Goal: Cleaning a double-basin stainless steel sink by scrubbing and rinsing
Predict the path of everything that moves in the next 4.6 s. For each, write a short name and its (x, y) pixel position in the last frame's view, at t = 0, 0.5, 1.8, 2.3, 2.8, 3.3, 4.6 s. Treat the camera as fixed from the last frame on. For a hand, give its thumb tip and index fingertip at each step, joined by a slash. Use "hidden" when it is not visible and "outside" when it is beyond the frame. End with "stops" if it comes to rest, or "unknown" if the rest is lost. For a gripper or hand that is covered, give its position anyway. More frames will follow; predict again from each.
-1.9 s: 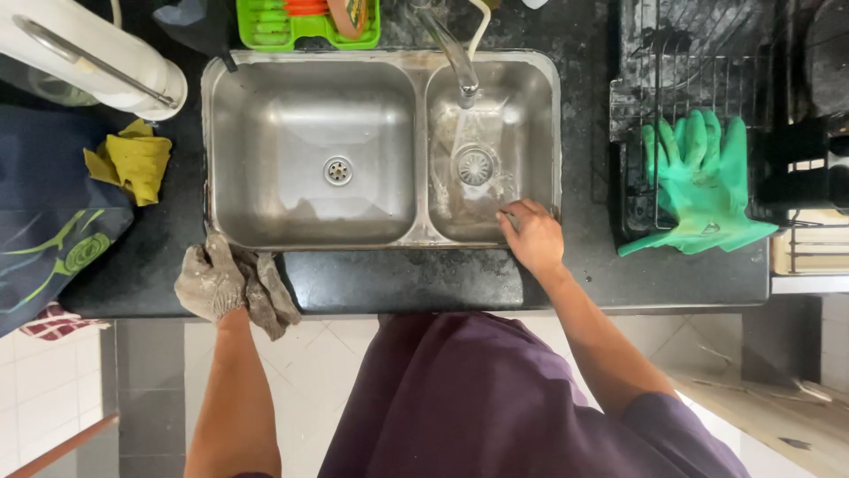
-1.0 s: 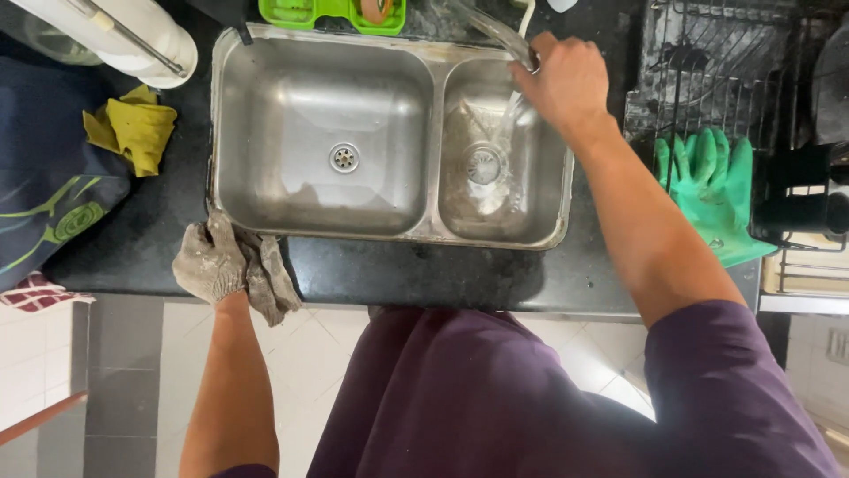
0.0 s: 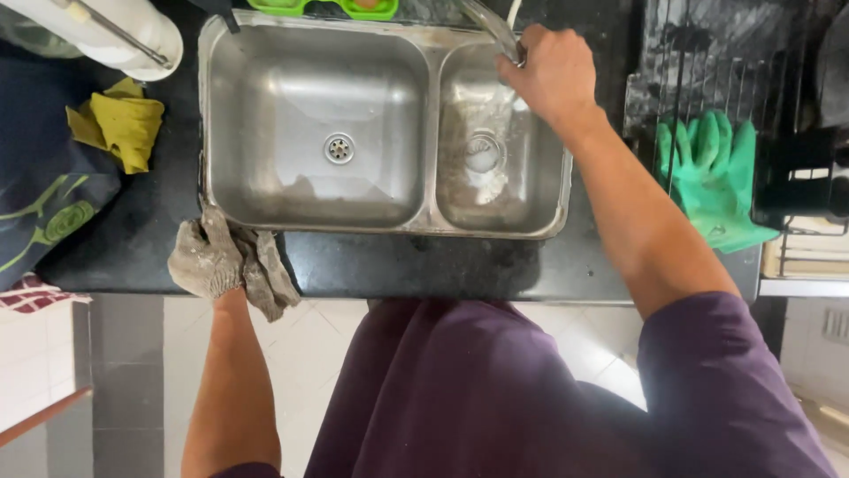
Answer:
chrome swivel faucet spout: (488, 21) (494, 31) (488, 52) (471, 42) (462, 43) (463, 44) (471, 60)
right hand: (502, 61)/(534, 67) (502, 71)/(536, 77) (470, 81)/(512, 84) (458, 78)/(489, 73) (446, 78)/(480, 69) (452, 79)/(477, 64) (499, 164)/(501, 169)

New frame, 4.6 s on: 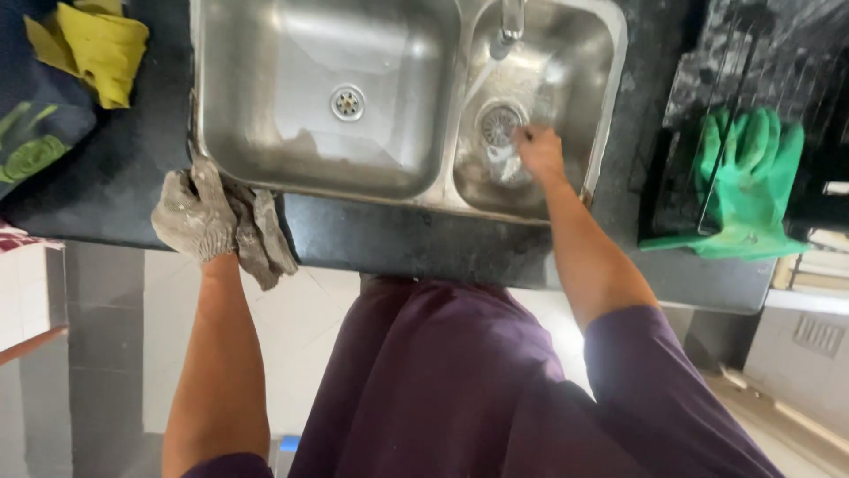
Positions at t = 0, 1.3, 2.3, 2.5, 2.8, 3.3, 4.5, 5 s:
left hand: (195, 168)/(196, 193) (194, 167)/(195, 206) (196, 164)/(200, 202) (198, 160)/(200, 203) (194, 163)/(198, 204) (194, 163)/(193, 210) (194, 168)/(197, 202) (201, 162)/(200, 195)
right hand: (518, 132)/(518, 137) (503, 130)/(501, 135) (504, 146)/(520, 164) (485, 134)/(497, 129) (491, 152)/(502, 157) (477, 128)/(478, 134) (514, 156)/(517, 145) (530, 115)/(529, 115)

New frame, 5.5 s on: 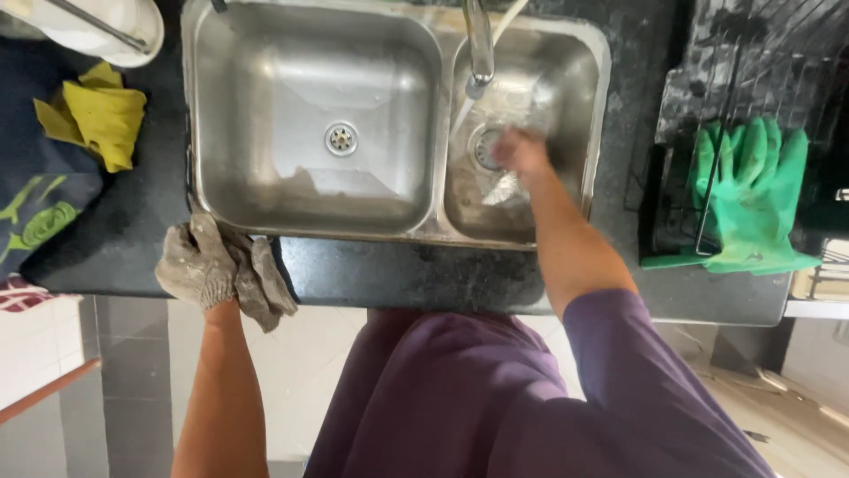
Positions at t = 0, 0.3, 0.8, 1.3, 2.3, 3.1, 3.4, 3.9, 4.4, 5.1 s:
right hand: (504, 127)/(499, 139) (515, 119)/(519, 126) (473, 194)/(493, 162) (494, 143)/(520, 110) (502, 103)/(494, 100) (464, 116)/(458, 120) (456, 99)/(448, 107) (461, 130)/(447, 130) (471, 82)/(450, 88) (447, 140)/(451, 152)

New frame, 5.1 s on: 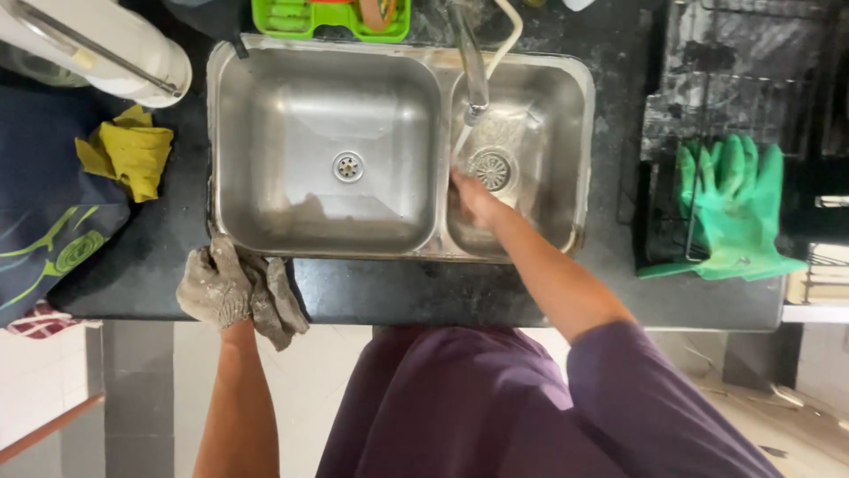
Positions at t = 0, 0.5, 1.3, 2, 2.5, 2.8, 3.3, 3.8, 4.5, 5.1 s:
right hand: (444, 164)/(448, 176) (441, 192)/(443, 197) (432, 175)/(440, 183) (455, 138)/(444, 155) (449, 156)/(446, 159) (454, 146)/(445, 149) (494, 243)/(491, 245) (510, 233)/(523, 211) (465, 134)/(454, 137) (445, 135)/(446, 144)

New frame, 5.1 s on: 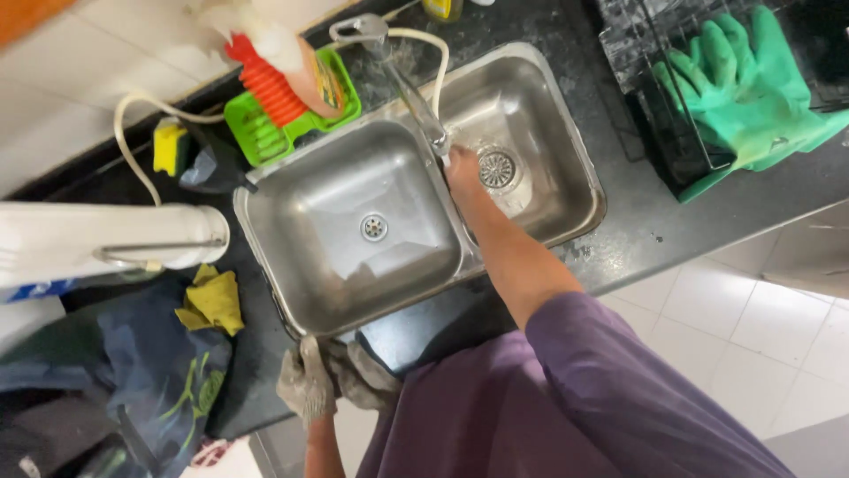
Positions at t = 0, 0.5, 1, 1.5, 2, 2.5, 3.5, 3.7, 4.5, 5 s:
loose gray work glove: (361, 376) (316, 377) (319, 378) (301, 382) (263, 398) stops
left hand: (305, 339)/(315, 362) (250, 345)/(220, 361) (280, 303)/(247, 310) (274, 302)/(243, 312) (289, 313)/(254, 323) (292, 310)/(257, 318) (293, 306)/(258, 315) (294, 305)/(260, 315) (289, 303)/(252, 314) (289, 309)/(253, 322)
right hand: (441, 155)/(445, 161) (439, 163)/(433, 166) (450, 158)/(452, 149) (477, 159)/(470, 128) (482, 140)/(494, 106) (464, 132)/(486, 114) (500, 111)/(498, 104) (448, 120)/(443, 121) (438, 143)/(440, 133) (447, 169)/(443, 155)

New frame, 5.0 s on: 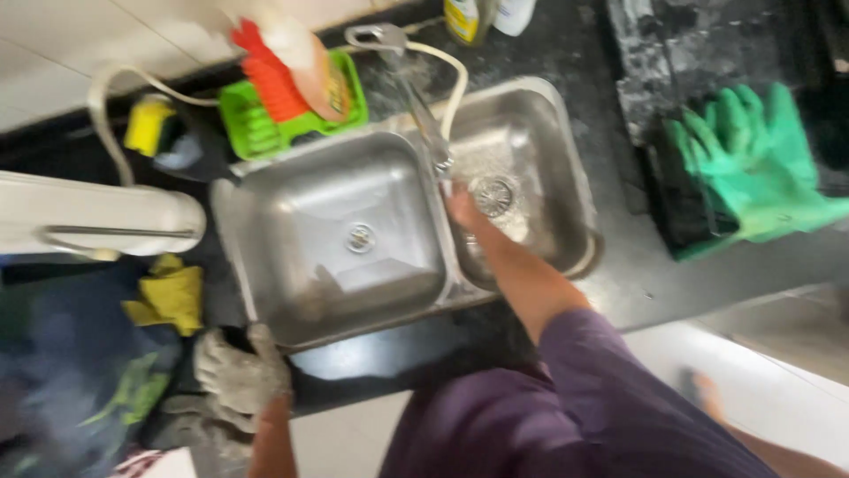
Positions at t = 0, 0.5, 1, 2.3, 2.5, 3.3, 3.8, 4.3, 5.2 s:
right hand: (444, 195)/(443, 180) (544, 248)/(536, 234) (467, 268)/(470, 265) (529, 228)/(527, 219) (486, 248)/(476, 244) (498, 241)/(500, 239) (484, 257)/(491, 248) (498, 225)/(501, 229) (442, 165)/(453, 187)

